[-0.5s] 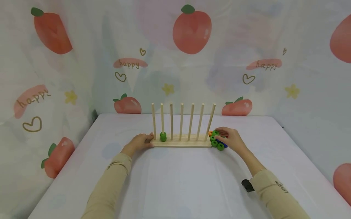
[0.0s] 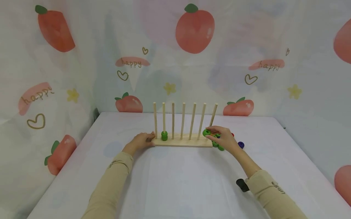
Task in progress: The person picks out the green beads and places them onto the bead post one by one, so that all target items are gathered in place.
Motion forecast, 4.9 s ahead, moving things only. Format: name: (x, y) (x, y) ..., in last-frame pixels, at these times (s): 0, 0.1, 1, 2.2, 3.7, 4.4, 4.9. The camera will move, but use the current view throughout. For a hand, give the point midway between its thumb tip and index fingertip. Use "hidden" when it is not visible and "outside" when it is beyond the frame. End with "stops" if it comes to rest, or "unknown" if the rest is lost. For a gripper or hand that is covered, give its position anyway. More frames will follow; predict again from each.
green wooden bead: (207, 133) (204, 131) (185, 122) (173, 113) (164, 99) (164, 101) (163, 103)
right hand: (212, 133) (209, 131) (191, 123) (180, 113) (170, 100) (169, 102) (169, 104)

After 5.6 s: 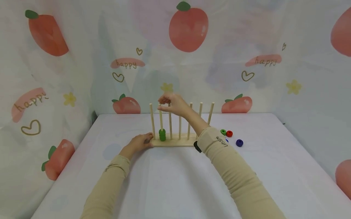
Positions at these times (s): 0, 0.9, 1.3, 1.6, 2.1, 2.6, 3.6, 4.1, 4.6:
right hand: (165, 106) (169, 101) (181, 103) (190, 106) (205, 114) (217, 124) (229, 141) (229, 144) (227, 144)

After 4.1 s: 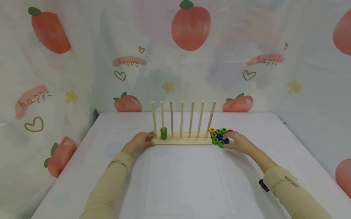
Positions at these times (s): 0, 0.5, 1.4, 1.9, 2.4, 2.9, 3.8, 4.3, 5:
green wooden bead: (221, 144) (221, 143) (222, 143) (218, 141) (211, 139) (204, 135) (193, 133) (187, 130) (176, 126)
right hand: (230, 143) (228, 143) (228, 144) (224, 142) (217, 139) (210, 135) (200, 133) (194, 131) (183, 126)

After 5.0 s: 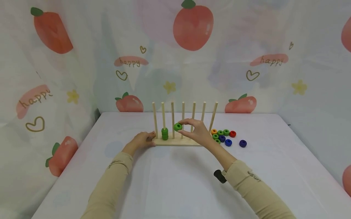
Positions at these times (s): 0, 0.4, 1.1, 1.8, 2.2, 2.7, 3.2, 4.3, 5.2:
green wooden bead: (178, 127) (173, 122) (167, 105) (163, 101) (164, 100) (163, 107) (164, 128) stops
right hand: (185, 128) (180, 123) (174, 106) (170, 102) (170, 101) (170, 102) (170, 101) (201, 105) (228, 113)

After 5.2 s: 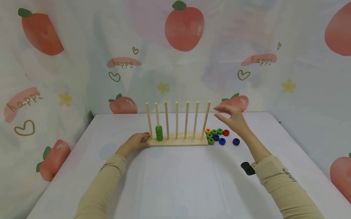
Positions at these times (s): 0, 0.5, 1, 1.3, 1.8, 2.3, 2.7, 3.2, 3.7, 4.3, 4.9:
green wooden bead: (220, 131) (220, 131) (220, 131) (220, 131) (220, 131) (219, 130) (219, 131) (220, 129) (219, 127) (219, 127) (211, 131)
right hand: (221, 111) (225, 118) (226, 122) (225, 125) (226, 128) (225, 130) (225, 131) (225, 130) (225, 127) (225, 127) (216, 132)

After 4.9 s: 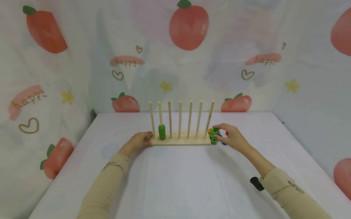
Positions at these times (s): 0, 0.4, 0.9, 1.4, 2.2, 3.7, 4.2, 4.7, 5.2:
green wooden bead: (215, 131) (209, 132) (203, 131) (195, 126) (184, 115) (166, 102) (163, 97) (161, 100) (160, 105)
right hand: (219, 132) (215, 133) (209, 131) (202, 127) (191, 116) (173, 102) (169, 99) (167, 100) (166, 100)

